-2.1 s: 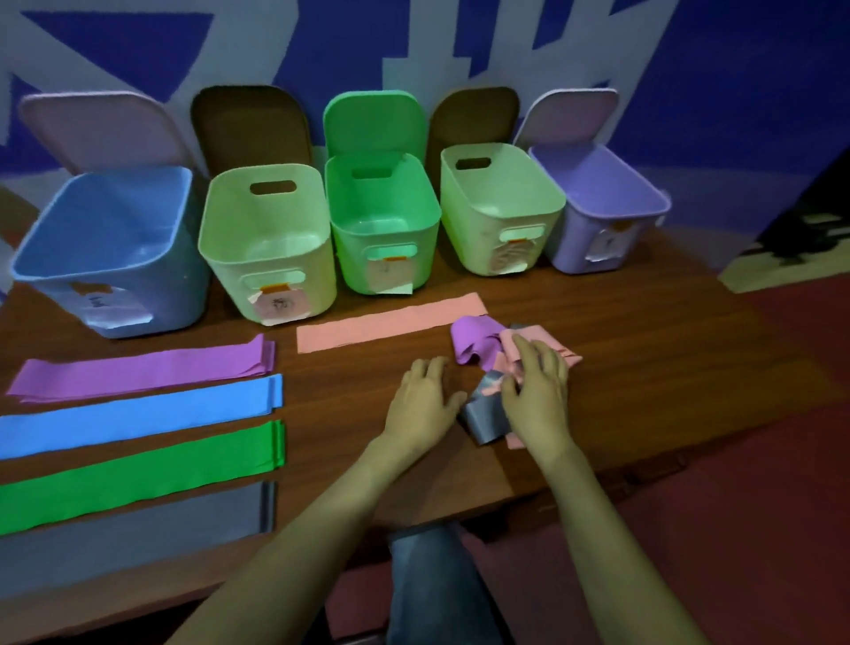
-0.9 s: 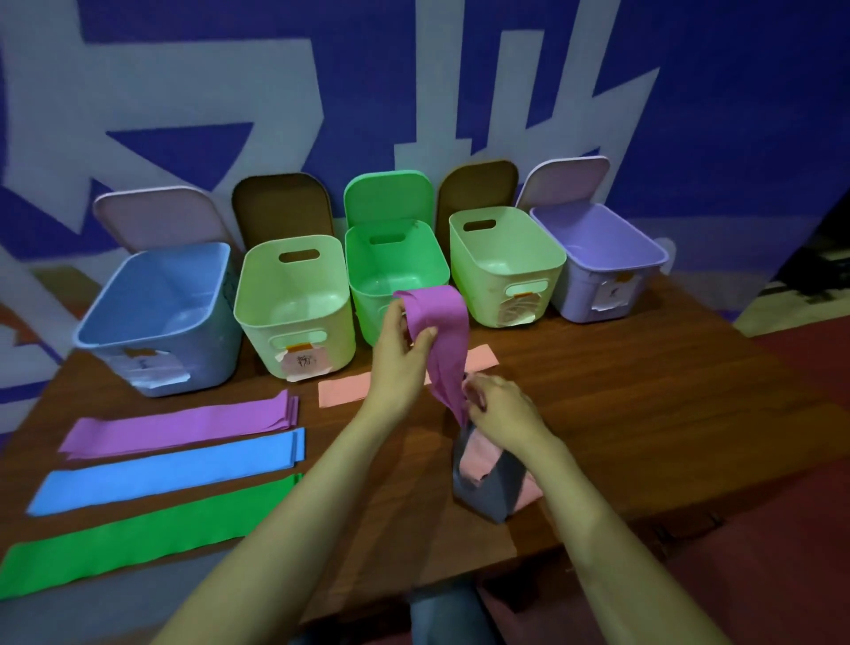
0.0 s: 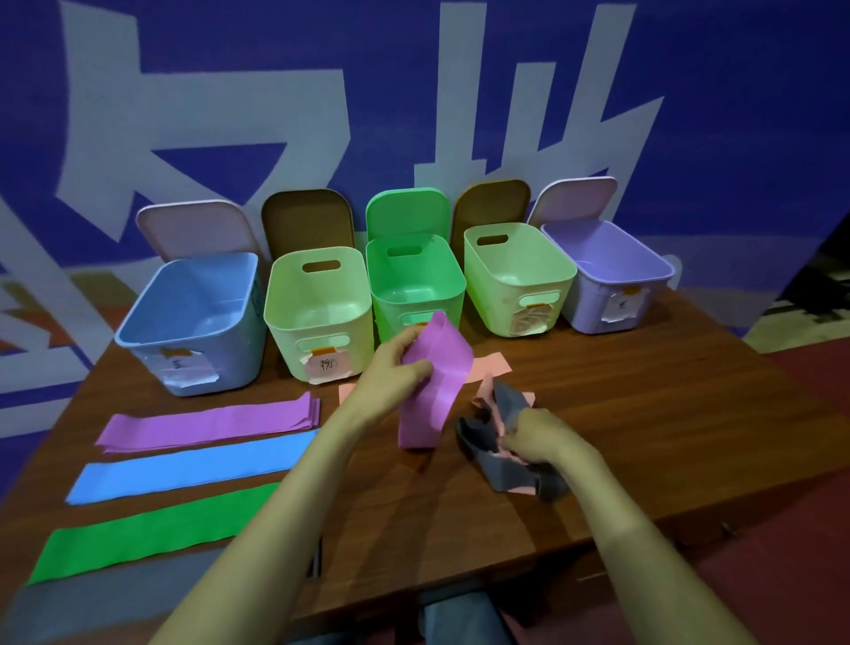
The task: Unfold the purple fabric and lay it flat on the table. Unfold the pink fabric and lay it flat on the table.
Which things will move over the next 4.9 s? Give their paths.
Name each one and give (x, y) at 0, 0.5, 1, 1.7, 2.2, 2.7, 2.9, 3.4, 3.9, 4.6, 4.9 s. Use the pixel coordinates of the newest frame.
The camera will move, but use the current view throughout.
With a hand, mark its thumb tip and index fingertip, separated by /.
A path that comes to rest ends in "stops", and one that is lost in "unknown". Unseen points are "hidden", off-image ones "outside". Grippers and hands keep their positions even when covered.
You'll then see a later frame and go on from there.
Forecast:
purple fabric band: (436, 379) (416, 398) (423, 414) (390, 336) (229, 407) (210, 423) stops
pink fabric band: (494, 406) (461, 434) (489, 433) (489, 433) (489, 433) (489, 433) (489, 433) (489, 433) (489, 433) (486, 440) (474, 419)
gray fabric band: (502, 459) (475, 488) (493, 412) stops
left hand: (428, 366)/(441, 332) (408, 385)/(419, 355) (421, 411)/(417, 380) (337, 380)/(324, 376) (126, 418)/(107, 405) (117, 426)/(93, 424) (120, 426)/(97, 428) (105, 433)/(107, 431) (332, 407)/(334, 395) (468, 429)/(466, 429) (450, 415)/(453, 430)
right hand: (500, 436)/(512, 449) (460, 439)/(459, 429) (440, 376)/(434, 366) (456, 275)/(462, 265) (328, 375)/(326, 377) (295, 401)/(287, 403) (297, 403)/(292, 404) (287, 406)/(291, 398) (403, 390)/(402, 380) (512, 455)/(510, 440) (508, 415)/(495, 410)

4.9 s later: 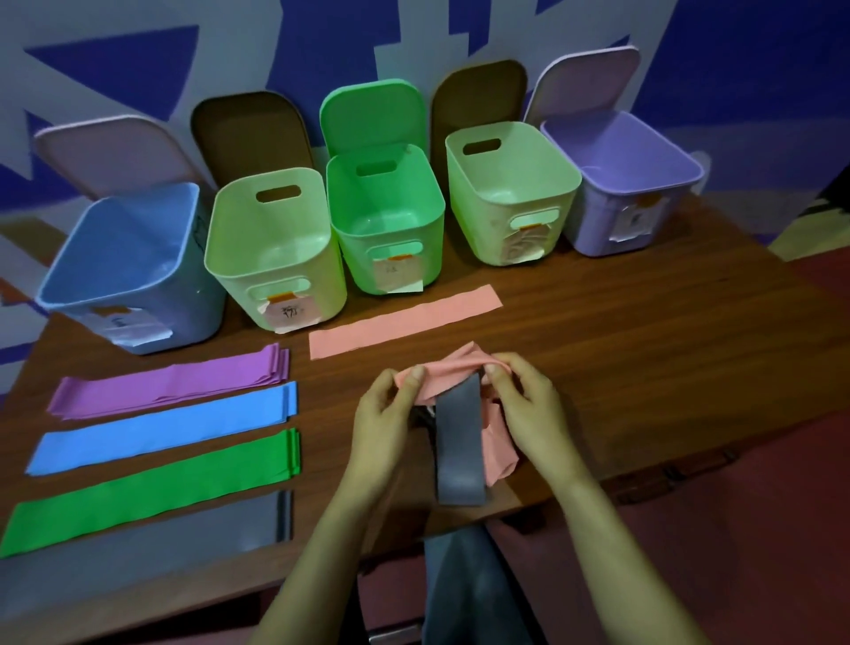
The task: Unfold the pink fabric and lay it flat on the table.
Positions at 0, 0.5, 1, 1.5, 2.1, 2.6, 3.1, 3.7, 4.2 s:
pink fabric band: (449, 371) (351, 382) (353, 389) (372, 397) (373, 399) (406, 390) (413, 372) (407, 370) (399, 352)
gray fabric band: (460, 439) (415, 405) (450, 396) (461, 412) (474, 424) stops
left hand: (420, 370)/(426, 384) (357, 356)/(368, 360) (329, 367)/(304, 356) (365, 375)/(367, 363) (345, 421)/(315, 376) (305, 386)/(310, 382) (346, 414)/(326, 380) (318, 394)/(316, 374) (285, 362)/(281, 371)
right hand: (489, 364)/(474, 359) (419, 350)/(429, 329) (463, 345)/(478, 323) (476, 379)/(506, 318) (449, 328)/(428, 324) (494, 313)/(486, 314) (503, 310)/(497, 309) (518, 301)/(510, 298) (501, 299)/(498, 291)

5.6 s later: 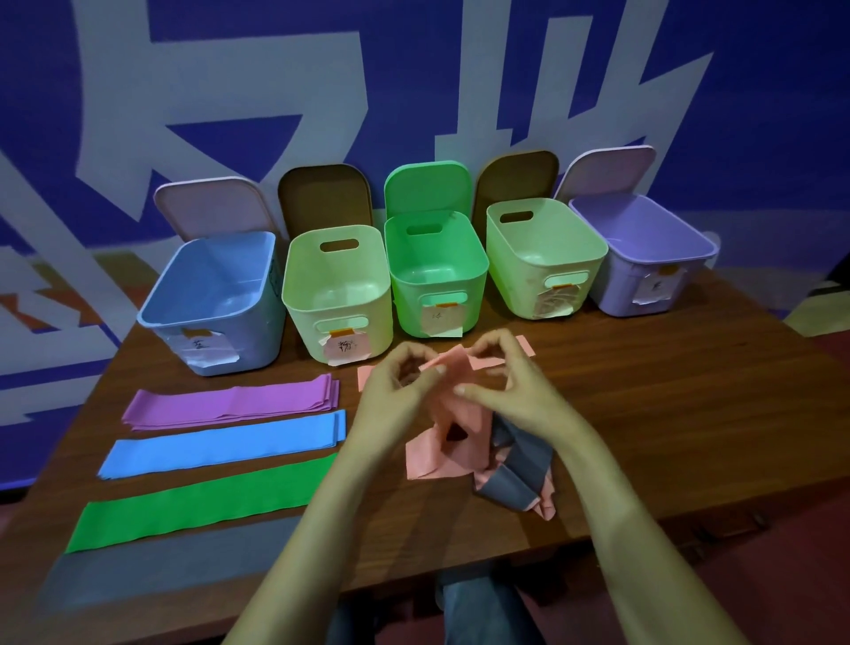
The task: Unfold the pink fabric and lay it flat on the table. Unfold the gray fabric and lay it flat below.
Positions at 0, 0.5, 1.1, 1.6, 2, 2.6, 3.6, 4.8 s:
pink fabric band: (454, 410) (442, 402) (397, 308) (434, 355) (442, 357) (443, 357) (404, 386) (404, 386)
gray fabric band: (521, 465) (521, 465) (521, 465) (521, 465) (521, 465) (521, 465) (515, 454) (459, 430)
left hand: (445, 369)/(446, 363) (452, 322)/(456, 319) (343, 208)/(338, 209) (351, 342)/(343, 345) (362, 356)/(355, 364) (359, 371)/(358, 356) (492, 440)/(482, 437) (435, 432)/(429, 415)
right hand: (453, 388)/(466, 350) (432, 374)/(434, 345) (466, 373)/(461, 357) (513, 348)/(518, 337) (513, 343)/(523, 330) (515, 341)/(519, 342) (535, 449)/(532, 438) (503, 374)/(495, 354)

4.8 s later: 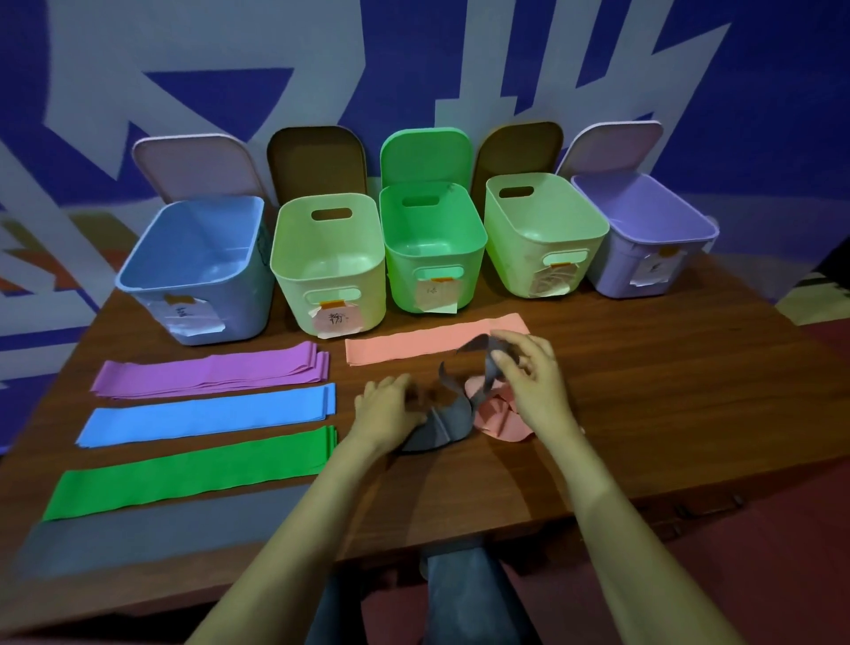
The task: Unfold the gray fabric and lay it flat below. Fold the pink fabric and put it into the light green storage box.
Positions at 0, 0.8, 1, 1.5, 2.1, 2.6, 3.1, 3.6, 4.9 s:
gray fabric band: (452, 406) (442, 327) (420, 302) (346, 341) (188, 498) (171, 536) (178, 535) (156, 529) (156, 529)
pink fabric band: (499, 412) (499, 412) (499, 412) (499, 412) (499, 412) (499, 412) (499, 412) (499, 412) (454, 415)
left hand: (427, 407)/(421, 391) (419, 267)/(421, 262) (368, 211)/(367, 204) (225, 352)/(207, 339) (22, 517)/(49, 489) (5, 566)/(30, 534) (27, 561)/(38, 541) (282, 460)/(276, 442) (392, 399)/(368, 370)
right hand: (499, 351)/(491, 330) (406, 331)/(434, 292) (410, 339)/(423, 320) (432, 340)/(436, 331) (303, 454)/(300, 447) (289, 496)/(295, 495) (290, 501)/(299, 495) (365, 438)/(364, 422) (514, 390)/(516, 409)

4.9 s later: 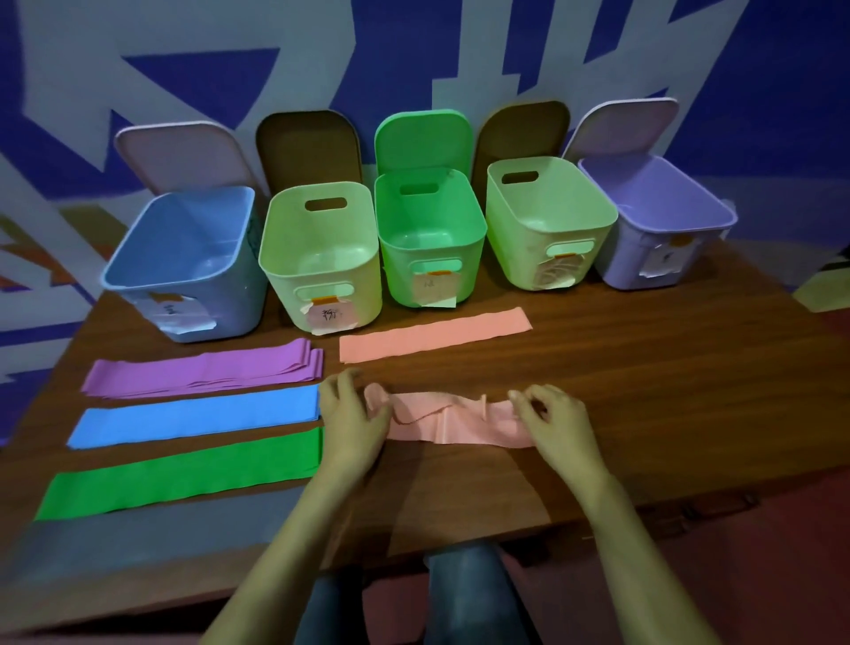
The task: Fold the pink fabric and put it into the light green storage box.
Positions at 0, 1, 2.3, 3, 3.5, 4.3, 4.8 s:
pink fabric band: (449, 419) (461, 381) (461, 400) (438, 323) (437, 332) (438, 330) (455, 397)
left hand: (386, 400)/(361, 369) (414, 379)/(410, 367) (343, 381)/(341, 377) (341, 333)/(344, 333) (348, 338)/(346, 337) (350, 331)/(335, 337) (365, 379)/(338, 366)
right hand: (513, 392)/(515, 411) (524, 355)/(524, 358) (573, 383)/(574, 383) (518, 297)/(520, 300) (518, 316)/(520, 311) (528, 309)/(535, 302) (558, 383)/(567, 368)

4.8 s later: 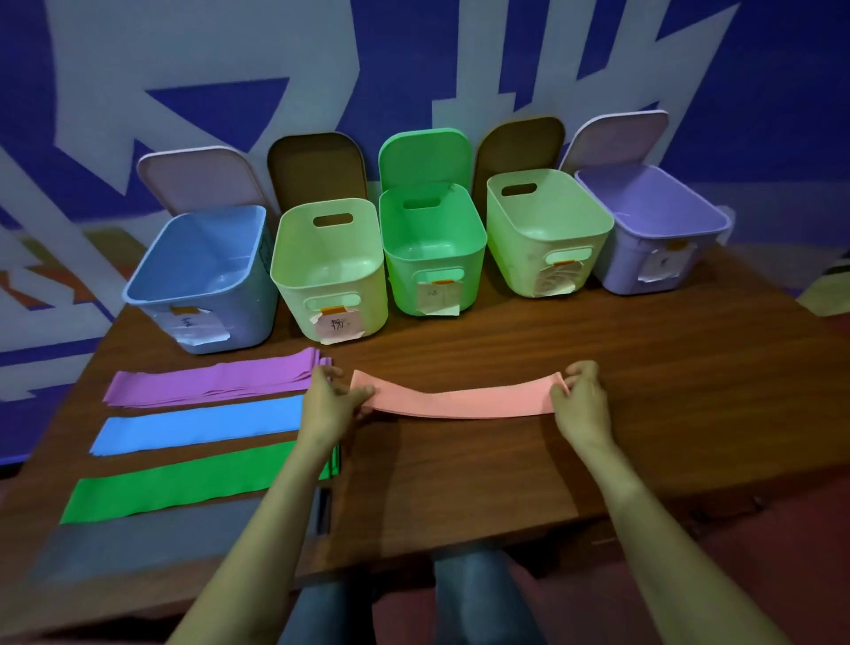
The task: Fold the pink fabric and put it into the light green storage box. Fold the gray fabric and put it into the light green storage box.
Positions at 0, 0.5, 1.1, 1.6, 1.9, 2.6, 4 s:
pink fabric band: (460, 400) (525, 400) (491, 401) (514, 401) (509, 399) (360, 270) (333, 281)
left hand: (373, 384)/(346, 373) (503, 377)/(491, 364) (544, 375)/(542, 386) (477, 395)/(450, 397) (490, 373)/(484, 370) (379, 275)/(365, 257) (333, 286)/(333, 289)
right hand: (561, 386)/(569, 371) (560, 395)/(566, 382) (563, 370)/(565, 378) (556, 396)/(560, 377) (541, 382)/(551, 348) (365, 232)/(365, 229) (335, 253)/(338, 253)

